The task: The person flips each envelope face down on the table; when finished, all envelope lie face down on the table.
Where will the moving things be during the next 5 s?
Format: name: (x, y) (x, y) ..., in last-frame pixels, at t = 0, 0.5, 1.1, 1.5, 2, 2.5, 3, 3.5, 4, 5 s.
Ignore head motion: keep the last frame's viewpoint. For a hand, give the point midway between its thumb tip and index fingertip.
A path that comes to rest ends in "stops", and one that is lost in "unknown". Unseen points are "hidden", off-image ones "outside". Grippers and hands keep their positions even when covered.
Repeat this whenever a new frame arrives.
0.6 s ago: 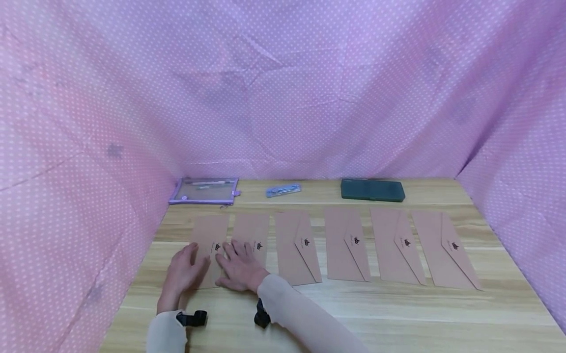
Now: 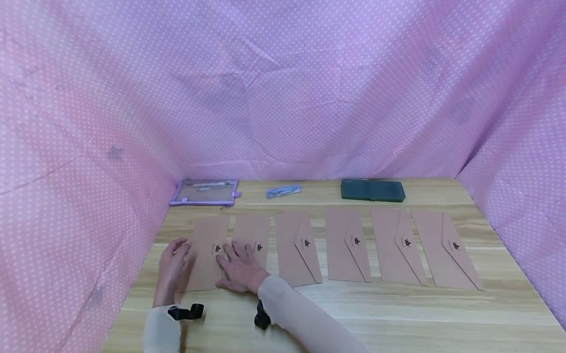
brown paper envelope: (206, 252) (205, 252) (205, 250) (206, 249) (208, 247) (213, 245) (217, 244) (218, 244) (221, 244) (231, 245)
left hand: (182, 243) (181, 242) (176, 239) (176, 237) (179, 236) (186, 238) (191, 238) (196, 245) (201, 246) (204, 246)
right hand: (211, 274) (211, 272) (203, 272) (199, 270) (196, 259) (197, 248) (196, 247) (197, 246) (203, 244) (223, 245)

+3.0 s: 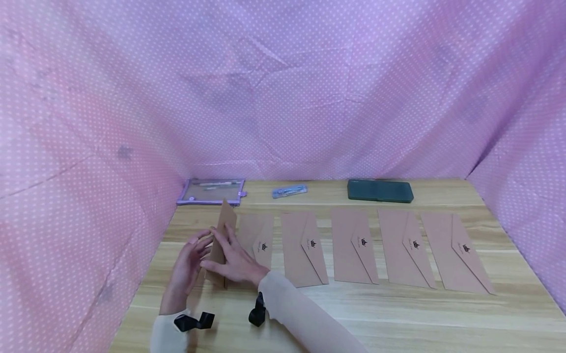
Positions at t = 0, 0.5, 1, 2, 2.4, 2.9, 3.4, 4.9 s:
brown paper envelope: (224, 243) (224, 243) (228, 244) (237, 244) (241, 245) (245, 244) (236, 240) (211, 248)
left hand: (198, 237) (203, 244) (208, 245) (211, 245) (210, 246) (214, 247) (214, 251) (189, 257)
right hand: (203, 246) (203, 245) (210, 243) (229, 245) (241, 247) (249, 246) (244, 241) (218, 271)

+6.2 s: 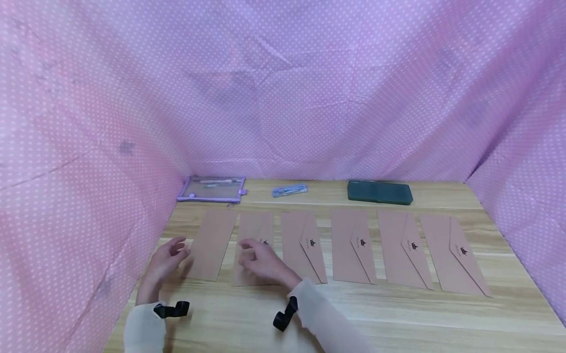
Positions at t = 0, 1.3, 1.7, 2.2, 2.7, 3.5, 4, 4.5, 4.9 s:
brown paper envelope: (254, 246) (254, 246) (254, 246) (258, 246) (256, 246) (257, 244) (260, 242) (263, 241) (268, 238)
left hand: (182, 246) (229, 244) (232, 245) (227, 241) (216, 239) (216, 237) (216, 234) (222, 229) (231, 228)
right hand: (236, 254) (264, 253) (261, 258) (261, 259) (261, 258) (256, 257) (250, 246) (244, 240) (245, 236)

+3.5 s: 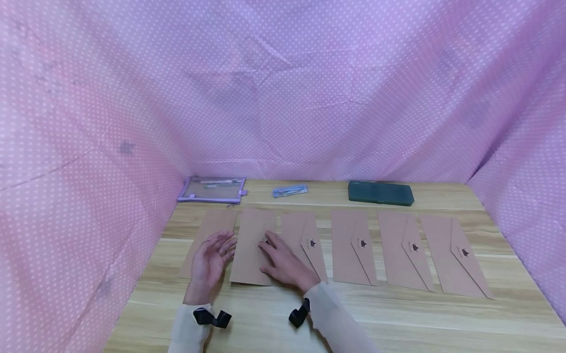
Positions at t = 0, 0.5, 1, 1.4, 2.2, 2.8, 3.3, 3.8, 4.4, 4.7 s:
brown paper envelope: (255, 246) (257, 244) (259, 242) (263, 241) (264, 240) (269, 240) (275, 241) (277, 241) (280, 240) (282, 240)
left hand: (216, 238) (216, 235) (221, 230) (230, 228) (233, 229) (240, 232) (251, 239) stops
right hand: (256, 258) (249, 246) (244, 241) (245, 237) (248, 237) (255, 234) (262, 232) (272, 232) (281, 235) (284, 236)

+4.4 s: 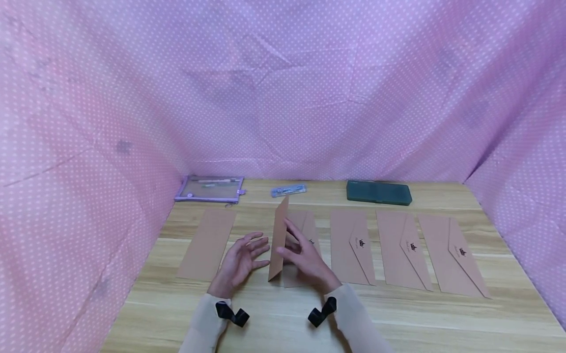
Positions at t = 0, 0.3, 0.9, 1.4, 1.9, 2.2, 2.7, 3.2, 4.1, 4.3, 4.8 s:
brown paper envelope: (279, 239) (281, 239) (286, 241) (281, 233) (267, 232) (256, 235) (249, 240) (246, 242) stops
left hand: (252, 239) (253, 239) (256, 240) (258, 252) (243, 251) (232, 254) (223, 257) (221, 258) (220, 256) (220, 256) (219, 249)
right hand: (279, 235) (283, 236) (296, 241) (294, 237) (282, 245) (270, 256) (260, 263) (257, 264) (259, 267) (259, 267) (267, 262)

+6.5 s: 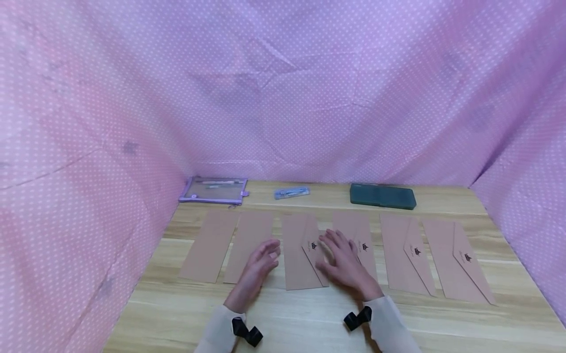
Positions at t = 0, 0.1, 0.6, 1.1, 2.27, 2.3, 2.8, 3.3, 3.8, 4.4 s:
brown paper envelope: (304, 251) (304, 251) (304, 251) (305, 250) (305, 247) (305, 247) (306, 246) (308, 244) (312, 243) (317, 242)
left hand: (274, 251) (275, 251) (277, 252) (268, 246) (259, 242) (259, 242) (262, 237) (267, 234) (276, 231) (284, 233)
right hand: (317, 252) (316, 254) (311, 260) (311, 261) (307, 259) (306, 259) (304, 242) (299, 239) (300, 236) (302, 236)

